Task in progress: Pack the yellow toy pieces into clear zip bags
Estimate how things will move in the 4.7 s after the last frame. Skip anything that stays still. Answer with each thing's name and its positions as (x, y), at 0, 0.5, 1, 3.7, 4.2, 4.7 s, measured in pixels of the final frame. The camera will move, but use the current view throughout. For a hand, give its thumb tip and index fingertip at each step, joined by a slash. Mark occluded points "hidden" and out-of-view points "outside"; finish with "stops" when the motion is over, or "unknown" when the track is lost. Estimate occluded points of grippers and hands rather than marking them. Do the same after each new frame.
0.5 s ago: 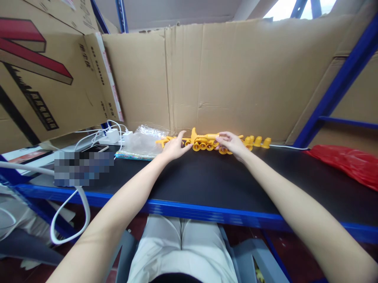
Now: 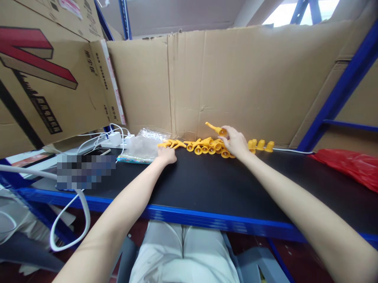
yellow plastic corkscrew: (216, 130) (213, 133) (220, 140) (216, 140) hidden hidden
yellow plastic corkscrew sleeve: hidden hidden hidden (263, 145) (266, 141) (226, 136)
left hand: (174, 157)/(173, 154) (176, 156)/(174, 151) (177, 154)/(176, 152) (187, 157)/(187, 155) (175, 157)/(178, 153) (179, 154)/(181, 152)
right hand: (220, 136)/(221, 129) (219, 139)/(217, 135) (221, 147)/(218, 136) (264, 149)/(261, 155) (256, 146)/(261, 143) (227, 144)/(227, 134)

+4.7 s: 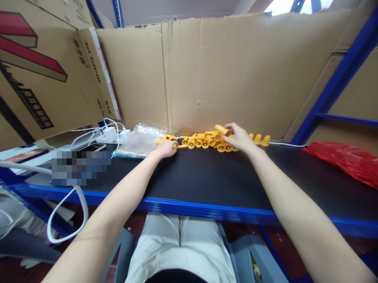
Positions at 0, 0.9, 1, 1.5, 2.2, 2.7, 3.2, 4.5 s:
yellow T-handle with metal screw: (177, 146) (185, 143) (185, 143) (185, 144) (185, 143) stops
yellow plastic corkscrew sleeve: (222, 130) (203, 143) (203, 143) (203, 143) (202, 143) (202, 143) (202, 142) (207, 143)
left hand: (175, 148)/(178, 147) (182, 147)/(185, 141) (183, 147)/(185, 142) (184, 148)/(185, 144) (184, 147)/(185, 143) (183, 148)/(185, 142) (184, 147)/(185, 141) (188, 147)/(189, 142)
right hand: (223, 137)/(223, 128) (207, 149)/(203, 141) (208, 148)/(204, 141) (208, 147)/(204, 141) (207, 143)/(203, 140) (206, 147)/(205, 139) (208, 138)/(208, 147) (202, 145)/(204, 146)

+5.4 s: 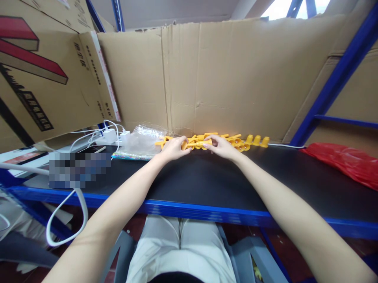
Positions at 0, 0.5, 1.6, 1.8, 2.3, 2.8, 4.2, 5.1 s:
yellow T-handle with metal screw: (188, 145) (187, 145) (188, 144) (188, 144) (214, 126) (212, 128) hidden hidden
yellow plastic corkscrew sleeve: (206, 144) (203, 144) (203, 143) (203, 143) (227, 131) (223, 133) hidden hidden
left hand: (192, 149)/(188, 144) (190, 149)/(186, 144) (186, 149)/(187, 144) (188, 148)/(188, 140) (167, 152)/(168, 148) (169, 148)/(169, 146) (181, 155)/(180, 155) (182, 154)/(180, 155)
right hand: (204, 145)/(205, 142) (205, 147)/(205, 141) (205, 146)/(206, 142) (206, 144)/(208, 139) (226, 135)/(226, 128) (225, 137)/(221, 130) (214, 144)/(212, 131) (250, 141)/(247, 142)

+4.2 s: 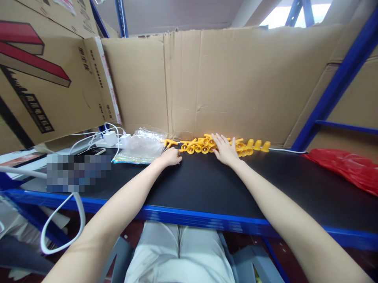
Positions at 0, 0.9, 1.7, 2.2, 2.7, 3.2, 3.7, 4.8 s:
yellow plastic corkscrew sleeve: (250, 144) (250, 144) (250, 144) (264, 144) (261, 145) (258, 147) (238, 131) (206, 150)
left hand: (181, 158)/(180, 159) (182, 158)/(180, 159) (183, 158)/(181, 158) (183, 158)/(180, 158) (177, 155)/(180, 153) (174, 159)/(180, 153) (179, 159)/(181, 156) (180, 155)/(182, 150)
right hand: (215, 148)/(212, 135) (251, 146)/(248, 147) unknown

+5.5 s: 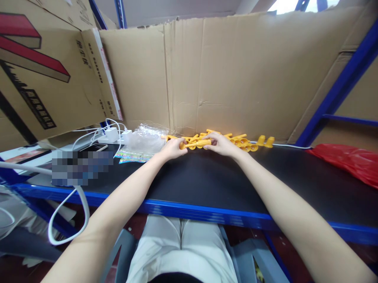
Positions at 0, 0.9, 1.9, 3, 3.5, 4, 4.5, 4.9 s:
right hand: (205, 147)/(203, 141) (206, 142)/(206, 142) (207, 144)/(206, 141) (208, 137)/(207, 150) (206, 141)/(206, 146) (206, 147)/(204, 139) (207, 138)/(205, 147) (207, 147)/(203, 139)

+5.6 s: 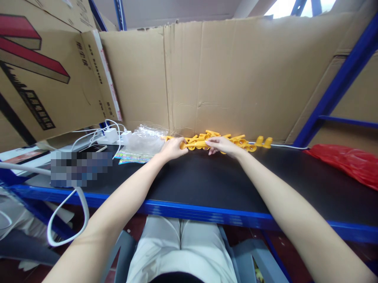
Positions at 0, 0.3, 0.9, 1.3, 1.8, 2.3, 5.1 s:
yellow T-handle with metal screw: (186, 145) (186, 145) (187, 146) (187, 145) (193, 135) (230, 113) hidden
yellow plastic corkscrew sleeve: (201, 144) (201, 144) (201, 144) (202, 144) (209, 135) (242, 121) hidden
yellow T-handle with metal screw: (168, 138) (168, 138) (168, 138) (168, 138) (168, 138) (168, 138) (183, 151)
left hand: (186, 149)/(186, 144) (186, 150)/(186, 145) (187, 149)/(185, 145) (188, 149)/(185, 144) (180, 144)/(180, 138) (176, 150)/(171, 148) (187, 157)/(186, 153)
right hand: (205, 143)/(203, 145) (205, 142)/(203, 146) (205, 142)/(204, 146) (205, 140)/(205, 144) (214, 129)/(215, 133) (237, 121)/(245, 120) unknown

